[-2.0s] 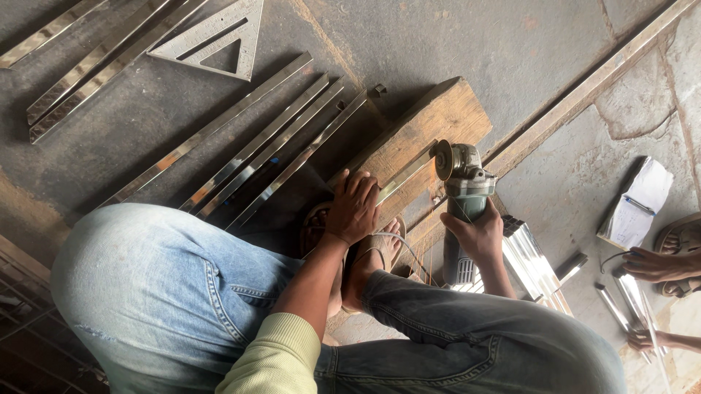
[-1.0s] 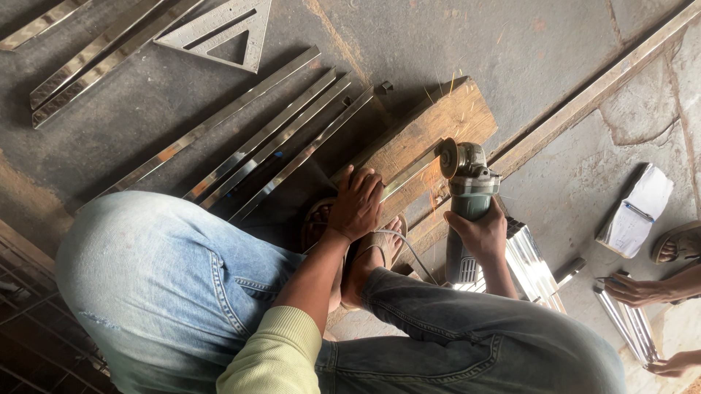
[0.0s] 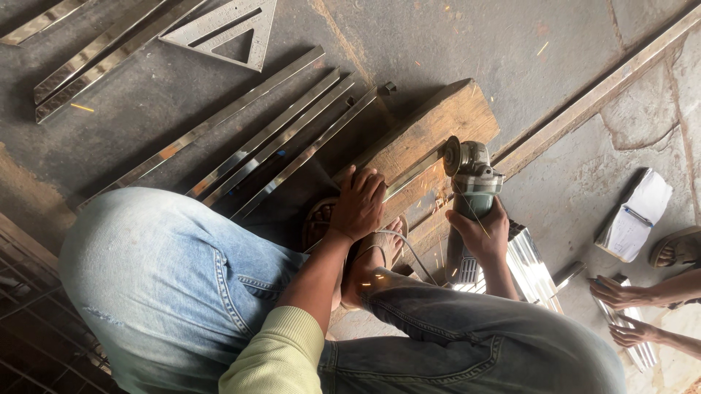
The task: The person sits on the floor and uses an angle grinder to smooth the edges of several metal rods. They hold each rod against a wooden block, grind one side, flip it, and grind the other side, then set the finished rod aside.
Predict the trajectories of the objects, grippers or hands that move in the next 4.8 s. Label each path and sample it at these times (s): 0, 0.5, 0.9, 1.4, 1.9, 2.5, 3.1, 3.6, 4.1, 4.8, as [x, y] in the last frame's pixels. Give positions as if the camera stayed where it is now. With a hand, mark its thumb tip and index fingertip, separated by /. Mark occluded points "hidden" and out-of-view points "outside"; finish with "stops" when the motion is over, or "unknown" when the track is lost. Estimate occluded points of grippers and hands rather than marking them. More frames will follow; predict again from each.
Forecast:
green angle grinder: [473, 200] [478, 201] [481, 216] [471, 213] [470, 210] [472, 211] [467, 209] [470, 211] [469, 210] [478, 207]
right hand: [451, 214]/[469, 202] [454, 216]/[472, 206] [457, 228]/[477, 217] [459, 227]/[487, 208] [459, 224]/[491, 201] [459, 224]/[489, 208] [456, 223]/[493, 199] [455, 222]/[494, 200] [454, 220]/[492, 197] [466, 226]/[501, 198]

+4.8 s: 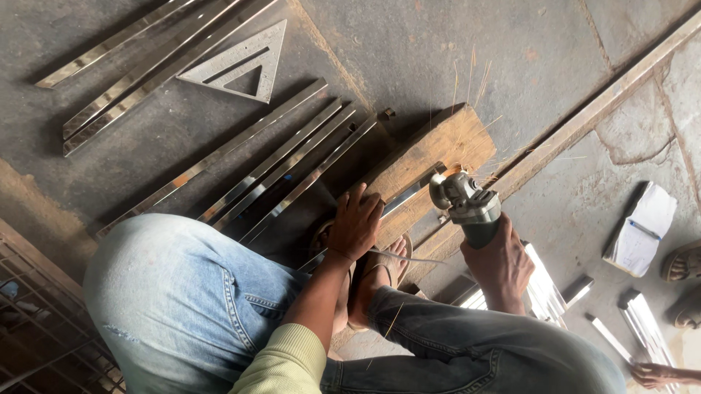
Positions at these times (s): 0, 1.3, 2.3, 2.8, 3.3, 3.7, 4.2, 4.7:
green angle grinder: [480, 224] [482, 224] [483, 222] [478, 218] [479, 215] [487, 220] [487, 210] [491, 206]
right hand: [469, 242]/[502, 214] [473, 241]/[505, 211] [476, 238]/[504, 207] [471, 238]/[502, 206] [473, 236]/[502, 208] [476, 239]/[504, 215] [485, 230]/[511, 198] [487, 230]/[508, 199]

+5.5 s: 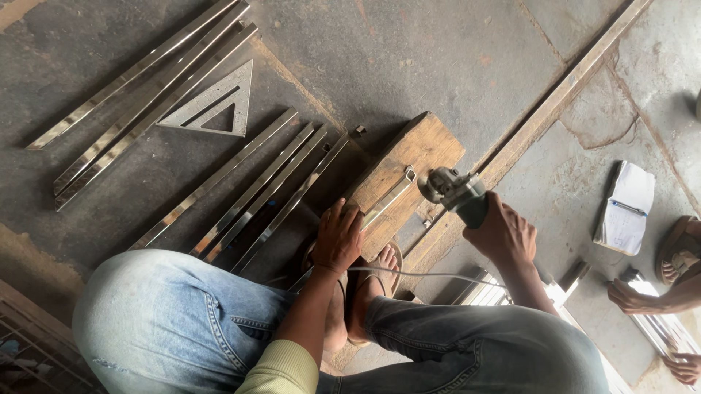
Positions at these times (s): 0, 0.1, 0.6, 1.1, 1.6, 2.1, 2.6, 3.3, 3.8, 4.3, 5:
green angle grinder: [471, 207] [472, 211] [466, 212] [459, 205] [470, 204] [454, 204] [470, 216] [460, 205] [464, 211] [465, 220] [449, 215]
shiny square steel rod: [350, 233] [352, 233] [355, 235] [356, 238] [356, 235] [359, 234] [361, 237] [365, 237] stops
left hand: [364, 230]/[359, 213] [363, 229]/[359, 212] [369, 227]/[358, 212] [362, 219]/[353, 209] [362, 219]/[349, 205] [354, 222]/[348, 207] [360, 220]/[350, 210] [359, 212]/[350, 209] [359, 212]/[349, 208] [366, 218]/[350, 207] [360, 206]/[352, 209]
right hand: [473, 231]/[486, 204] [472, 232]/[488, 204] [468, 230]/[484, 202] [458, 217]/[477, 192] [471, 219]/[491, 189] [452, 224]/[474, 188] [469, 235]/[488, 203] [458, 224]/[481, 190] [457, 233]/[481, 201] [465, 245]/[478, 218] [442, 233]/[468, 208]

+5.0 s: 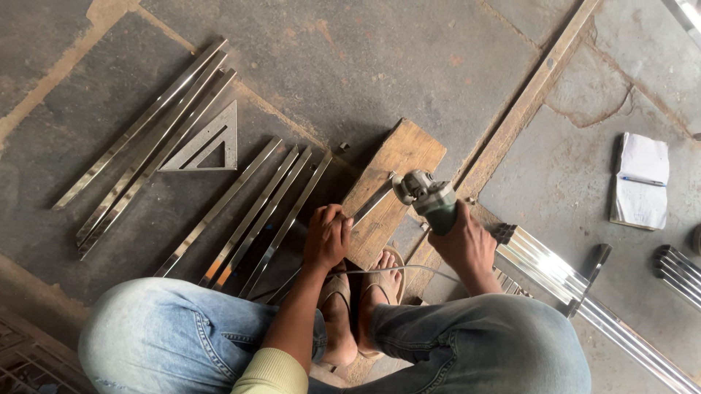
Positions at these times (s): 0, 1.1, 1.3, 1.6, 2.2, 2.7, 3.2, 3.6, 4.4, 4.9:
green angle grinder: [441, 213] [443, 225] [465, 240] [484, 250] [485, 255] [481, 258] [487, 256] [476, 254] [472, 256] [470, 261]
shiny square steel rod: [334, 236] [330, 235] [298, 213] [282, 217] [307, 229] stops
shiny square steel rod: [218, 207] [218, 207] [218, 207] [218, 207] [216, 210] [304, 206] [317, 228] [330, 233] [348, 233] [349, 216]
left hand: [351, 217]/[346, 222] [354, 221]/[338, 222] [316, 200]/[302, 195] [298, 207]/[291, 198] [237, 194]/[227, 188] [336, 189]/[333, 191] [352, 208]/[343, 207] [354, 214]/[344, 215] [369, 224]/[361, 223] [365, 204]/[352, 213]
right hand: [437, 232]/[460, 204] [436, 245]/[459, 222] [447, 258]/[475, 239] [463, 265]/[485, 252] [464, 268]/[482, 262] [459, 271]/[479, 264] [463, 269]/[481, 258] [455, 267]/[474, 256] [451, 269]/[468, 257] [448, 274]/[469, 261]

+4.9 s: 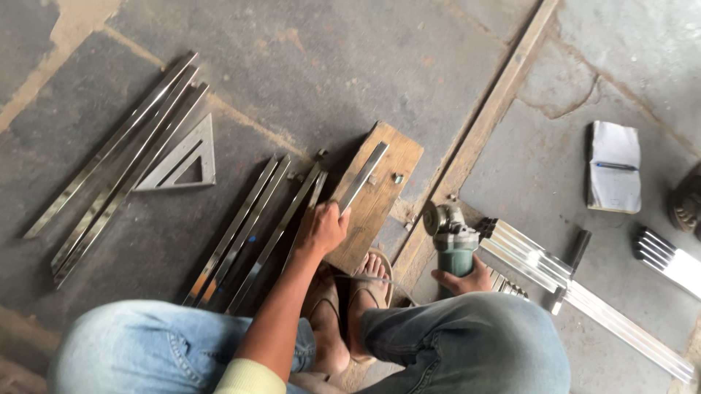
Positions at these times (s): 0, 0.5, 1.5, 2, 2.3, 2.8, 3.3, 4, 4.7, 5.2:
green angle grinder: [456, 257] [446, 254] [452, 202] [455, 205] [457, 207] [461, 210] [434, 208] [450, 205] [465, 213] [457, 208]
shiny square steel rod: [331, 222] [332, 237] hidden hidden hidden hidden [372, 188] [374, 188] [344, 223] [350, 215]
left hand: [347, 209]/[336, 218] [349, 226]/[337, 222] unknown
right hand: [435, 272]/[455, 257] [427, 269]/[446, 252] [432, 221]/[444, 211] unknown

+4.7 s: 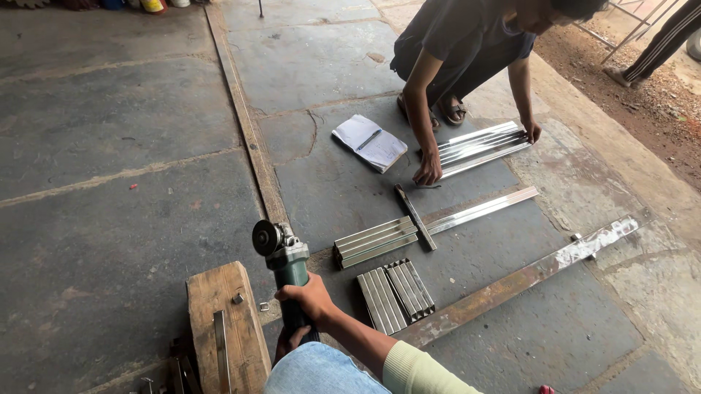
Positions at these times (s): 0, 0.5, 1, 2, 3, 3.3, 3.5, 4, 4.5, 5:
green angle grinder: [291, 274] [283, 277] [285, 290] [318, 294] [329, 289] [322, 296] [318, 300] [303, 304] stops
shiny square steel rod: [225, 378] [225, 366] [225, 355] [251, 386] [205, 370] [250, 378] outside outside stops
right hand: [280, 294]/[287, 285] [271, 302]/[279, 289] [280, 318]/[292, 288] [315, 317]/[320, 301] [324, 316]/[333, 291] [319, 319]/[325, 300] [315, 323]/[320, 303] [301, 328]/[304, 306] stops

